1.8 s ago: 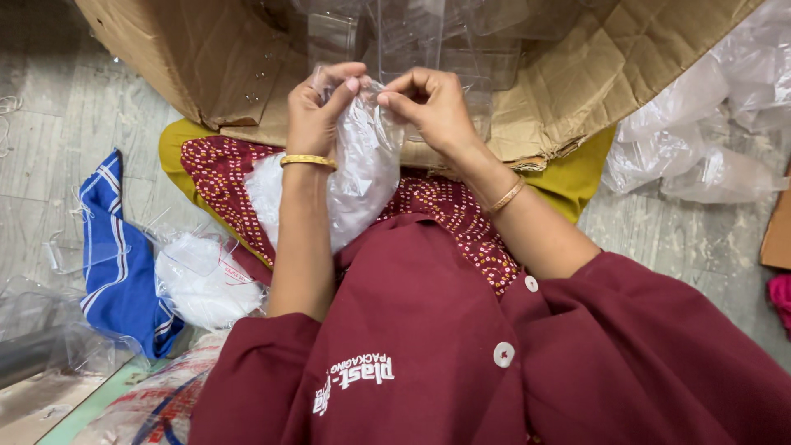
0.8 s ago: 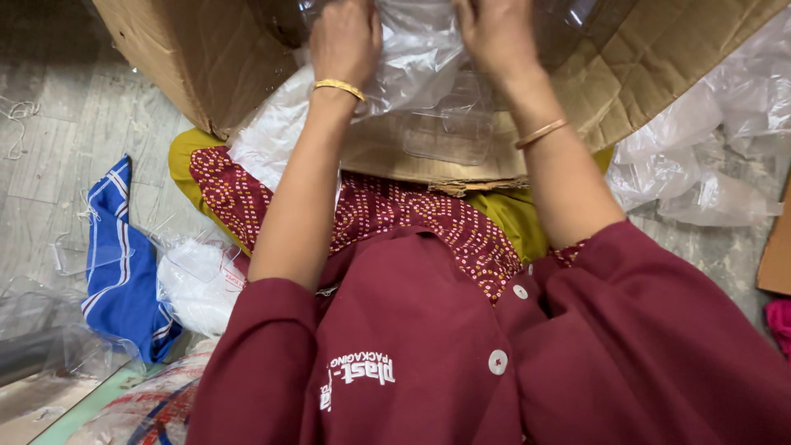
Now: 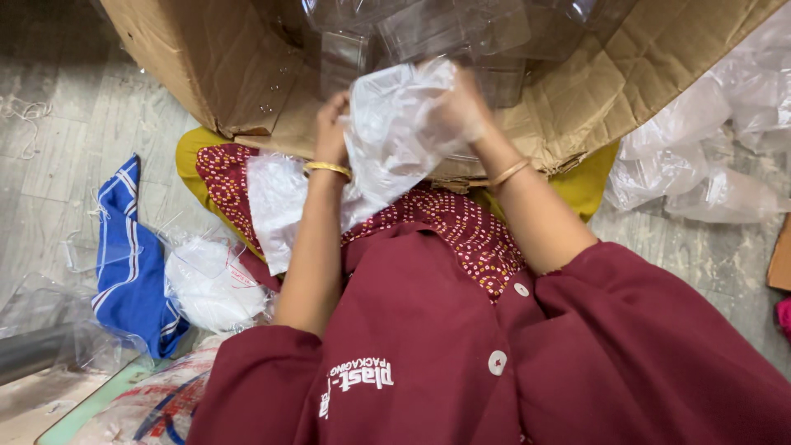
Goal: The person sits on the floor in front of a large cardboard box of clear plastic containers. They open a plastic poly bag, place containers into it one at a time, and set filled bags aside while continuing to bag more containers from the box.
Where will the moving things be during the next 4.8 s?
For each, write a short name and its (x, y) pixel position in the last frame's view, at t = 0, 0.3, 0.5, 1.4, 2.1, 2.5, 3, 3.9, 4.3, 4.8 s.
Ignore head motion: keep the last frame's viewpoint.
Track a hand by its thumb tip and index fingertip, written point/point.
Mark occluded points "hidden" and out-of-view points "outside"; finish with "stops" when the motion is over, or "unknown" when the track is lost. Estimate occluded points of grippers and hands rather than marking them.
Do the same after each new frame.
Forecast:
clear poly bag: (395, 130) (389, 167) (398, 182) hidden hidden hidden hidden hidden hidden hidden
clear plastic container: (398, 117) (392, 167) (409, 186) hidden hidden hidden hidden hidden hidden hidden
clear poly bag: hidden hidden hidden (376, 169) (399, 160) (407, 168) (413, 167) (471, 68) (460, 110) (456, 143)
clear plastic container: hidden hidden hidden hidden hidden hidden hidden hidden (467, 84) (461, 112)
left hand: (359, 97)/(364, 86) (373, 89)/(373, 107) (377, 67)/(384, 93) (372, 100)/(389, 95) (411, 120)/(411, 116) (399, 125)/(412, 138) (413, 120)/(420, 106) (449, 13)/(442, 6) (435, 41)/(422, 6) (421, 70)/(435, 69)
right hand: (422, 74)/(415, 82) (418, 79)/(406, 110) (425, 110)/(407, 130) (550, 117)/(557, 99) (432, 133)/(433, 131) (447, 138)/(440, 139) (434, 130)/(431, 126) outside (532, 47)/(521, 26) (506, 54)/(503, 50)

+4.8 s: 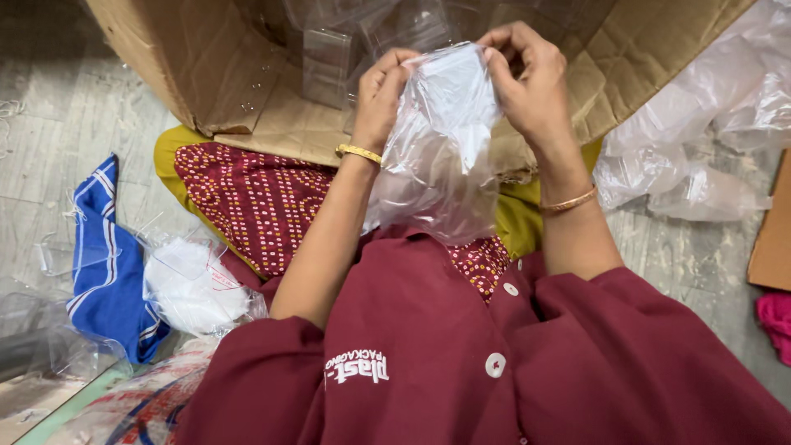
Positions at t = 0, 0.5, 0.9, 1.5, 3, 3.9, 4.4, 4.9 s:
clear poly bag: (442, 142) (460, 148) (692, 121) hidden hidden hidden hidden hidden
clear plastic container: (447, 111) (463, 154) (704, 127) hidden hidden hidden hidden hidden
clear poly bag: hidden hidden (388, 166) (402, 169) (420, 167) (440, 60) (400, 62) (388, 101)
left hand: (407, 70)/(421, 68) (426, 73)/(416, 95) (412, 93)/(407, 78) (414, 115)/(429, 92) (423, 119)/(432, 110) (396, 40)/(390, 2) (352, 37)/(338, 21) (327, 28)/(326, 35)
right hand: (490, 54)/(488, 49) (476, 83)/(451, 89) (764, 155)/(756, 125) (689, 99)/(731, 97) (465, 130)/(461, 123) (450, 1)/outside (406, 15)/(400, 4) (406, 13)/outside

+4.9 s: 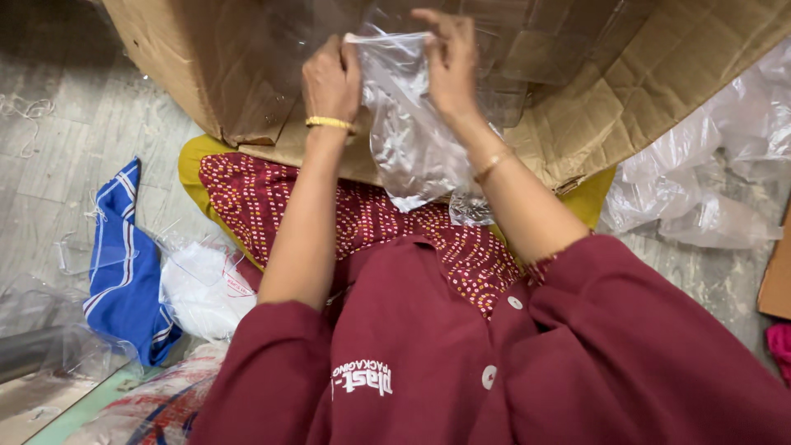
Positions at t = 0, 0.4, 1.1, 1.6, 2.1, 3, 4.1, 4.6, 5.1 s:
clear poly bag: (405, 117) (452, 140) (437, 171) (664, 199) (702, 229) (706, 236) stops
clear plastic container: (395, 74) (447, 108) (434, 184) (647, 200) (685, 232) (683, 240) stops
clear poly bag: hidden hidden hidden (456, 146) (470, 138) (479, 170) (441, 143) (463, 121) (485, 170)
clear plastic container: hidden hidden hidden hidden hidden hidden hidden (476, 81) (479, 146)
left hand: (349, 44)/(347, 50) (404, 74)/(418, 66) (449, 91)/(444, 88) (455, 109)/(454, 84) (456, 125)/(460, 95) (464, 132)/(478, 94) (408, 91)/(400, 94) (443, 35)/(434, 48) (455, 94)/(465, 98)
right hand: (427, 33)/(415, 9) (475, 49)/(467, 46) (492, 96)/(459, 111) outside/(762, 202) (714, 210)/(704, 209) (506, 132)/(502, 128) (466, 66)/(454, 53) (520, 56)/(513, 36) (512, 99)/(507, 101)

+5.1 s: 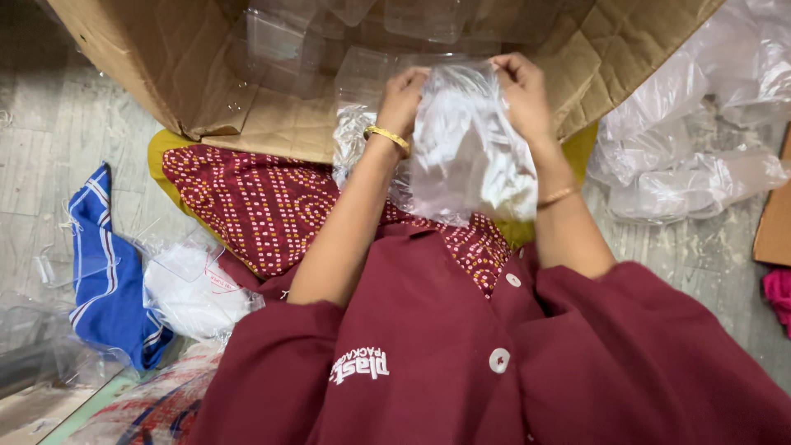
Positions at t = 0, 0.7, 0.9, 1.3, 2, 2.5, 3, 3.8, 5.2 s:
clear poly bag: (467, 142) (460, 137) (462, 144) (422, 167) (706, 138) (725, 126) stops
clear plastic container: (460, 117) (458, 119) (462, 126) (419, 180) (706, 138) (721, 126) stops
crinkled clear poly bag: (377, 167) (377, 167) (377, 167) (377, 167) (377, 167) (395, 171) (379, 165) (390, 170) (394, 138)
clear plastic container: (362, 80) (362, 80) (362, 80) (362, 80) (362, 80) (362, 80) (362, 80) (362, 80) (376, 92)
left hand: (431, 64)/(443, 68) (418, 80)/(434, 87) (422, 76)/(425, 94) (413, 52)/(410, 68) (413, 127)/(413, 113) (272, 87)/(296, 89) (352, 109)/(372, 96) (367, 106)/(372, 98) (345, 99)/(342, 108)
right hand: (490, 64)/(486, 66) (499, 74)/(490, 69) (498, 76)/(490, 74) (455, 109)/(431, 119) (756, 143)/(741, 139) (402, 172)/(399, 152) (385, 173)/(383, 160) (392, 123)/(386, 125) (412, 93)/(404, 75)

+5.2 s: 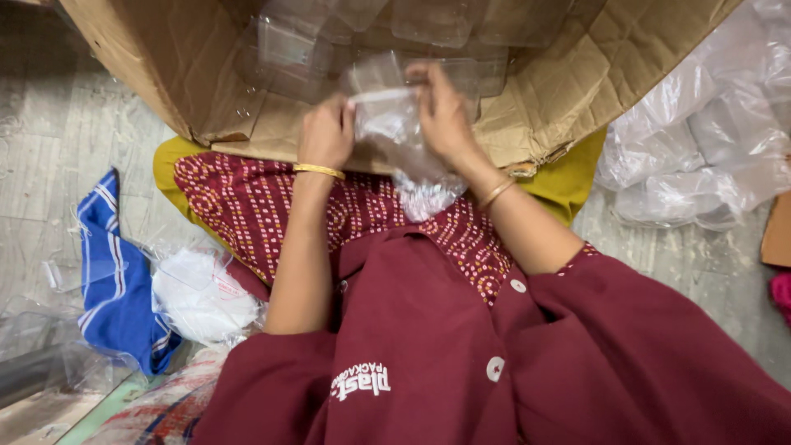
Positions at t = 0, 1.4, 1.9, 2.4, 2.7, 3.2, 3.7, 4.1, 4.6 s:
crinkled clear poly bag: (402, 142) (341, 112) (762, 107) hidden hidden hidden hidden hidden hidden
clear plastic container: (383, 96) (356, 114) (748, 102) hidden hidden hidden hidden hidden hidden
bundle of white poly bags: (204, 297) (204, 297) (204, 297) (204, 297) (204, 297) (218, 308) (200, 303) (287, 232) (368, 187)
clear wrapper with red print: (214, 294) (214, 294) (214, 294) (214, 294) (214, 294) (228, 310) (211, 303) (316, 215) (386, 187)
left hand: (351, 103)/(347, 112) (403, 108)/(403, 99) (363, 113)/(367, 107) (374, 116)/(378, 112) (301, 134)/(303, 124) (235, 265)/(247, 263) (197, 271)/(213, 256) (233, 181)/(224, 135) (294, 186)/(275, 141)
right hand: (418, 97)/(410, 79) (388, 163)/(394, 82) (743, 147)/(735, 156) (564, 87)/(601, 61) (414, 131)/(408, 123) (422, 127)/(416, 124) (420, 128)/(415, 122) (420, 128)/(416, 121) (455, 105)/(451, 89)

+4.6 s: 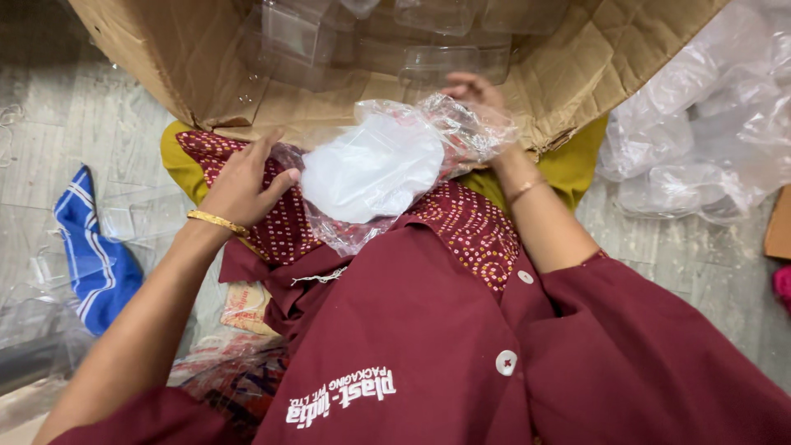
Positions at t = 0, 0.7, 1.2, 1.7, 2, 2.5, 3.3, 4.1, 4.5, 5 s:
bundle of white poly bags: (371, 167) (365, 169) (338, 171) (330, 173) (312, 170) (295, 179) (311, 206) (342, 177) (345, 184) (337, 188)
clear wrapper with red print: (389, 167) (372, 181) (349, 174) (345, 175) (319, 195) (247, 260) (221, 310) (208, 247) stops
left hand: (296, 176)/(277, 131) (301, 173)/(283, 134) (301, 171)/(286, 138) (303, 169)/(290, 140) (266, 173)/(270, 156) (252, 169)/(239, 114) (261, 256)/(242, 237) (354, 122)/(353, 109) (354, 120)/(354, 114) (354, 136)/(357, 120)
right hand: (457, 97)/(453, 80) (451, 157)/(437, 160) (386, 153)/(368, 135) (362, 152)/(358, 130) (376, 124)/(372, 108) (367, 123)/(372, 117) (369, 131)/(373, 121) (379, 131)/(373, 114) (385, 131)/(385, 114) (382, 127)/(385, 117)

